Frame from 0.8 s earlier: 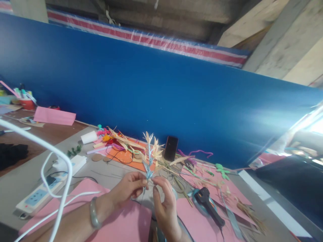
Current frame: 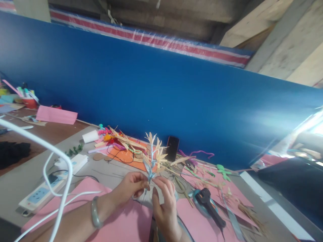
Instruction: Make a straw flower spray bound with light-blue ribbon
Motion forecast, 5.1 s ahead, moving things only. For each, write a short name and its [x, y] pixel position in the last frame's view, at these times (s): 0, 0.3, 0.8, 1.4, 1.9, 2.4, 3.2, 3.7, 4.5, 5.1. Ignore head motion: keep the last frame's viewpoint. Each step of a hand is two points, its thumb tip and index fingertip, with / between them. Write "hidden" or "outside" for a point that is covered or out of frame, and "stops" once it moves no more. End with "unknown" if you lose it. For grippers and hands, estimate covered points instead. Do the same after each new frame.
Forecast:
left hand: [151, 181]/[147, 187] [150, 184]/[147, 187] [151, 184]/[147, 187] [152, 184]/[147, 187] [150, 181]/[147, 184] [151, 182]/[147, 188] [150, 183]/[147, 188] [151, 185]/[147, 190] [151, 188]/[147, 191] [151, 190]/[148, 194]
right hand: [157, 190]/[152, 181] [157, 190]/[152, 181] [157, 191]/[153, 181] [157, 191]/[153, 181] [157, 193]/[154, 183] [156, 194]/[151, 183] [157, 195]/[154, 183] [157, 194]/[153, 183] [157, 196]/[154, 185] [154, 199]/[154, 189]

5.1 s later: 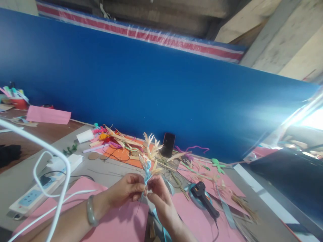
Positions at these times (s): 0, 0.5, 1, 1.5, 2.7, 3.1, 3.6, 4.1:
straw flower spray bound with light-blue ribbon: [148, 160] [147, 157] [149, 157] [144, 155] [142, 154] [142, 154] [148, 155] [145, 154]
left hand: [146, 186]/[143, 190] [146, 180]/[143, 184] [148, 180]/[143, 187] [145, 176]/[143, 180] [145, 177]/[144, 177] [147, 179]/[142, 182] [148, 181]/[142, 186] [145, 176]/[143, 180]
right hand: [149, 194]/[149, 185] [154, 191]/[153, 180] [153, 193]/[148, 180] [150, 189]/[153, 184] [144, 184]/[143, 192] [145, 185]/[143, 193] [144, 186]/[143, 194] [145, 186]/[146, 189]

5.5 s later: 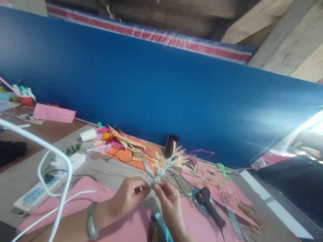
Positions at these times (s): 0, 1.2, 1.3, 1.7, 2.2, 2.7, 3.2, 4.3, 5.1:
straw flower spray bound with light-blue ribbon: [163, 168] [153, 158] [154, 158] [151, 158] [151, 157] [155, 160] [155, 161] [151, 160] [163, 171]
left hand: [150, 188]/[148, 195] [146, 181]/[143, 183] [146, 181]/[143, 183] [146, 180]/[143, 182] [149, 181]/[146, 184] [152, 185]/[149, 190] [149, 183]/[148, 181] [148, 180]/[147, 185] [152, 191]/[154, 196]
right hand: [154, 184]/[154, 185] [165, 184]/[163, 194] [165, 181]/[161, 194] [151, 184]/[151, 189] [145, 187]/[144, 188] [145, 188]/[143, 194] [148, 188]/[145, 191] [146, 189]/[147, 191] [154, 184]/[155, 187]

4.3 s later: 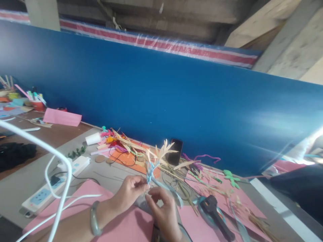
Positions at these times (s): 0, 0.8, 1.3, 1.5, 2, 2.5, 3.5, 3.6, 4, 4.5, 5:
straw flower spray bound with light-blue ribbon: [154, 165] [166, 177] [164, 177] [162, 178] [163, 178] [161, 182] [163, 182] [164, 182] [167, 185] stops
left hand: [151, 185]/[150, 191] [155, 197]/[156, 203] [151, 189]/[153, 190] [152, 187]/[152, 191] [152, 190]/[150, 192] [150, 190]/[145, 192] [151, 193]/[149, 197] [151, 193]/[150, 198] [151, 192]/[151, 197] [155, 189]/[149, 195] [156, 192]/[151, 199]
right hand: [149, 194]/[150, 197] [157, 190]/[158, 193] [156, 190]/[158, 194] [153, 192]/[155, 197] [152, 193]/[152, 200] [151, 192]/[152, 203] [153, 191]/[152, 207] [152, 192]/[152, 206] [153, 193]/[154, 208] [155, 191]/[155, 202] [157, 192]/[160, 203]

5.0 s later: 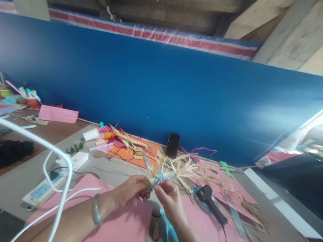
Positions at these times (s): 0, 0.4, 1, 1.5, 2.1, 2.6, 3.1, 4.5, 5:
straw flower spray bound with light-blue ribbon: [164, 174] [164, 174] [164, 173] [164, 172] [164, 172] [164, 171] [164, 169] [155, 161] [155, 160]
left hand: [154, 183]/[149, 190] [155, 183]/[148, 194] [153, 182]/[148, 193] [153, 186]/[150, 189] [151, 185]/[150, 187] [152, 188]/[152, 187] [152, 186]/[150, 186] [151, 182]/[153, 182] [151, 183]/[153, 181]
right hand: [154, 183]/[158, 193] [154, 182]/[156, 193] [155, 182]/[156, 190] [156, 180]/[158, 188] [155, 182]/[157, 188] [156, 181]/[157, 187] [155, 182]/[154, 184] [147, 185]/[145, 191] [149, 184]/[147, 190]

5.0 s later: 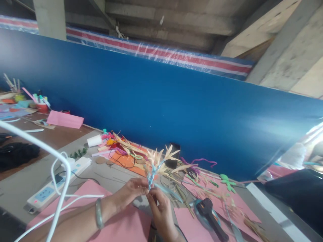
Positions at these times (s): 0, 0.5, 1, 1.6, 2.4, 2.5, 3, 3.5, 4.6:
straw flower spray bound with light-blue ribbon: [155, 169] [152, 167] [155, 172] [149, 162] [148, 165] [148, 165] [155, 174] [156, 177] [155, 178]
left hand: [151, 191]/[152, 189] [151, 188]/[149, 193] [151, 186]/[144, 192] [149, 186]/[144, 190] [150, 185]/[143, 193] [151, 183]/[143, 193] [150, 189]/[148, 194] [152, 193]/[149, 199] [153, 197]/[152, 202]
right hand: [148, 193]/[147, 199] [146, 194]/[144, 198] [151, 193]/[153, 196] [148, 194]/[152, 194] [144, 194]/[143, 202] [143, 195]/[142, 203] [151, 193]/[155, 196] [155, 190]/[157, 201] [157, 186]/[158, 199]

